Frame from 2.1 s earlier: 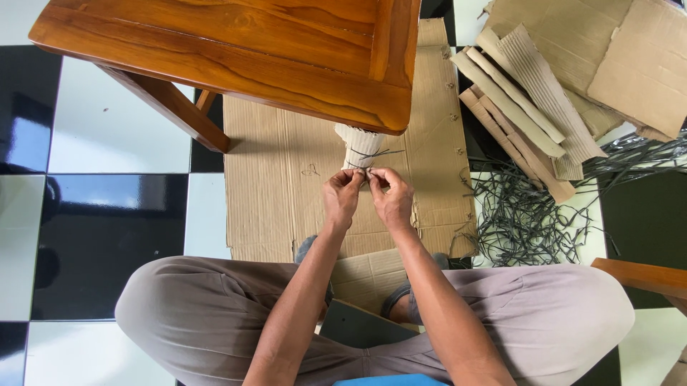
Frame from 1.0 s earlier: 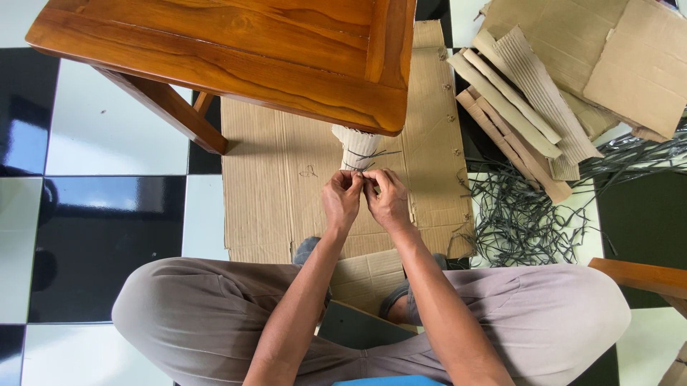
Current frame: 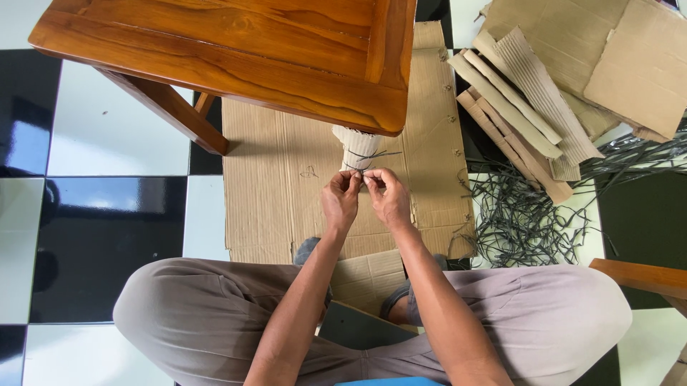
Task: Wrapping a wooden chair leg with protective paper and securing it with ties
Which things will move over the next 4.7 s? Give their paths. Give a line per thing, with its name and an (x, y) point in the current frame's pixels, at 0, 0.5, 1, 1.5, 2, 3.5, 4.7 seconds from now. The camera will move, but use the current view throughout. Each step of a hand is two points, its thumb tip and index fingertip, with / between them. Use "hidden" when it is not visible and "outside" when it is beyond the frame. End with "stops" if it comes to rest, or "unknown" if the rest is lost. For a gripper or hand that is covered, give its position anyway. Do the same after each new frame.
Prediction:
black plastic tie: hidden hidden hidden hidden hidden (468, 208) (414, 195)
left hand: (356, 176)/(357, 175) (350, 172)/(353, 174) (370, 175)/(368, 180) (365, 173)/(364, 174) (367, 178)/(366, 180) (403, 249)/(403, 244) (404, 189)/(398, 191)
right hand: (366, 179)/(366, 176) (375, 173)/(382, 172) (371, 183)/(372, 180) (373, 184)/(372, 184) (371, 196)/(373, 193) (476, 214)/(473, 208) (446, 193)/(448, 190)

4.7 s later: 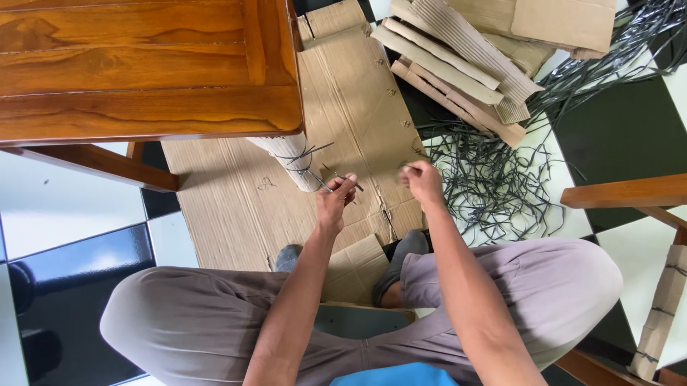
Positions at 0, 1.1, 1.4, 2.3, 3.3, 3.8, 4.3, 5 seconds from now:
black plastic tie: (370, 180) (318, 160) (305, 156) (304, 168) (310, 190) stops
left hand: (355, 178)/(351, 181) (278, 171)/(278, 172) (287, 152)/(288, 141) (290, 179)/(289, 178) (314, 192)/(312, 196) (314, 193)/(313, 196) (317, 195)/(316, 195) (311, 200)/(311, 199)
right hand: (403, 169)/(405, 166) (360, 145)/(359, 150) (315, 146)/(314, 151) (318, 160)/(322, 164) (318, 197)/(313, 197) (313, 205)/(313, 205) (315, 186)/(320, 185) (310, 195)/(303, 193)

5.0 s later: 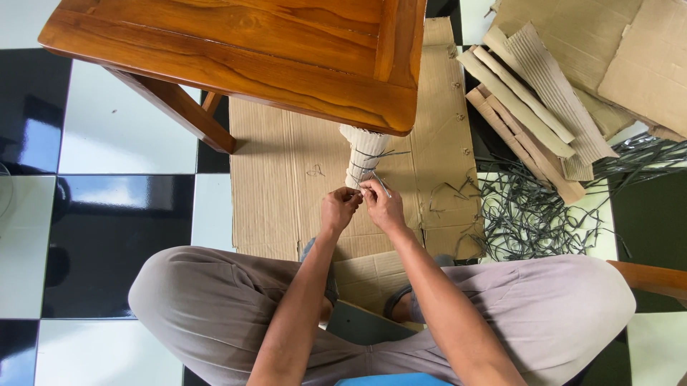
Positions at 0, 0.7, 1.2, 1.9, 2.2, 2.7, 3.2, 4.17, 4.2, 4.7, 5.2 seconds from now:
left hand: (359, 197)/(359, 195) (363, 188)/(359, 190) (357, 186)/(360, 185) (362, 194)/(360, 190) (359, 189)/(357, 187) (350, 184)/(350, 184) (361, 191)/(361, 188) (367, 199)/(368, 194) stops
right hand: (365, 192)/(360, 188) (367, 193)/(365, 190) (369, 190)/(370, 186) (373, 196)/(368, 188) (379, 185)/(383, 183) (385, 180)/(388, 180) (384, 191)/(387, 190) (366, 187)/(367, 187) (365, 187)/(367, 187) (369, 186)/(371, 186) (370, 186)/(365, 182)

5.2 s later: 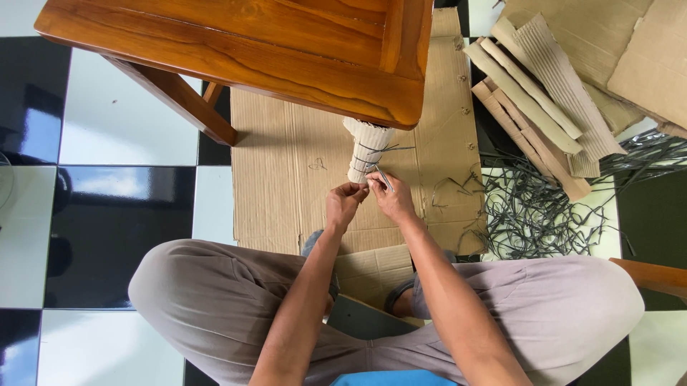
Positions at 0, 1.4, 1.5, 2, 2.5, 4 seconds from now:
left hand: (367, 192)/(365, 189) (363, 175)/(364, 178) (362, 175)/(364, 178) (362, 177)/(367, 179) (360, 175)/(365, 177) (357, 176)/(360, 176)
right hand: (373, 181)/(368, 177) (370, 182)/(370, 179) (372, 180)/(370, 177) (373, 179)/(370, 174) (371, 183)/(367, 176) (381, 177)/(390, 174)

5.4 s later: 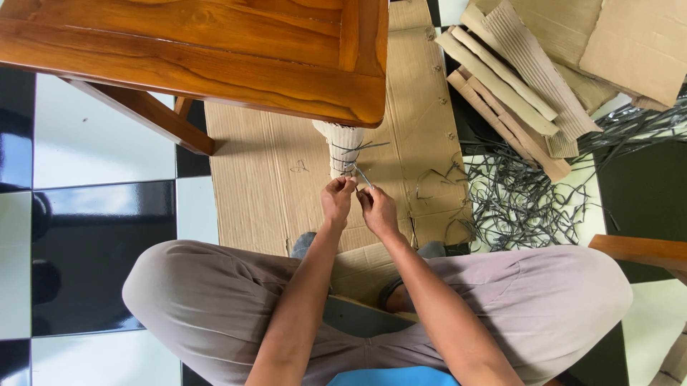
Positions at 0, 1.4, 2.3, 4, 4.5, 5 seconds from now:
black plastic tie: hidden (374, 202) (380, 190) hidden (344, 170) (353, 184)
left hand: (356, 179)/(355, 182) (362, 191)/(362, 193) (326, 187)/(329, 186) (337, 171)/(338, 176) (339, 167)/(338, 167) (333, 183)/(332, 188)
right hand: (358, 195)/(360, 196) (380, 212)/(381, 207) (421, 190)/(417, 197) (385, 139)/(388, 138) (396, 164)/(391, 167) (373, 186)/(374, 191)

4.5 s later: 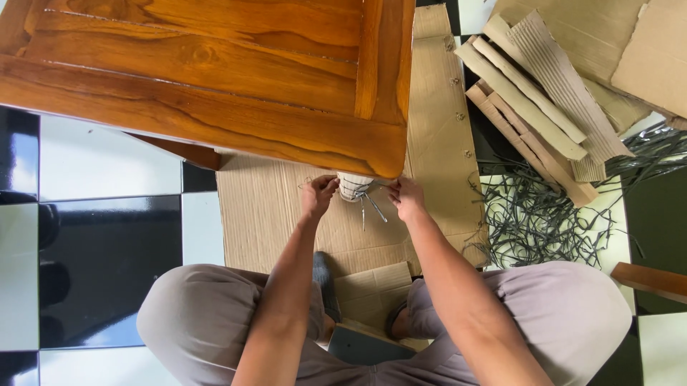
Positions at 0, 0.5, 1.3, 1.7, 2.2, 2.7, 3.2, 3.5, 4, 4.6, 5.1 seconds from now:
black plastic tie: (346, 183) (354, 201) (354, 206) (354, 208) (354, 208) (350, 205) (350, 204) (349, 204) (348, 204) (347, 200) (350, 198)
left hand: (340, 182)/(339, 181) (333, 199)/(332, 204) (349, 204)/(346, 205) (351, 205)/(349, 206) (354, 208)/(351, 210) (352, 211)/(353, 210) (352, 215)/(353, 209) (349, 212)/(347, 205) (350, 210)/(349, 209) (339, 200)/(344, 201) (349, 201)/(347, 200)
right hand: (400, 177)/(395, 180) (375, 204)/(377, 209) (363, 223)/(359, 222) (357, 224)/(354, 220) (354, 226)/(353, 223) (351, 208)/(352, 204) (349, 201)/(352, 202) (355, 207)/(355, 208) (356, 209)/(350, 207) (355, 207)/(353, 205) (356, 205)/(357, 200)

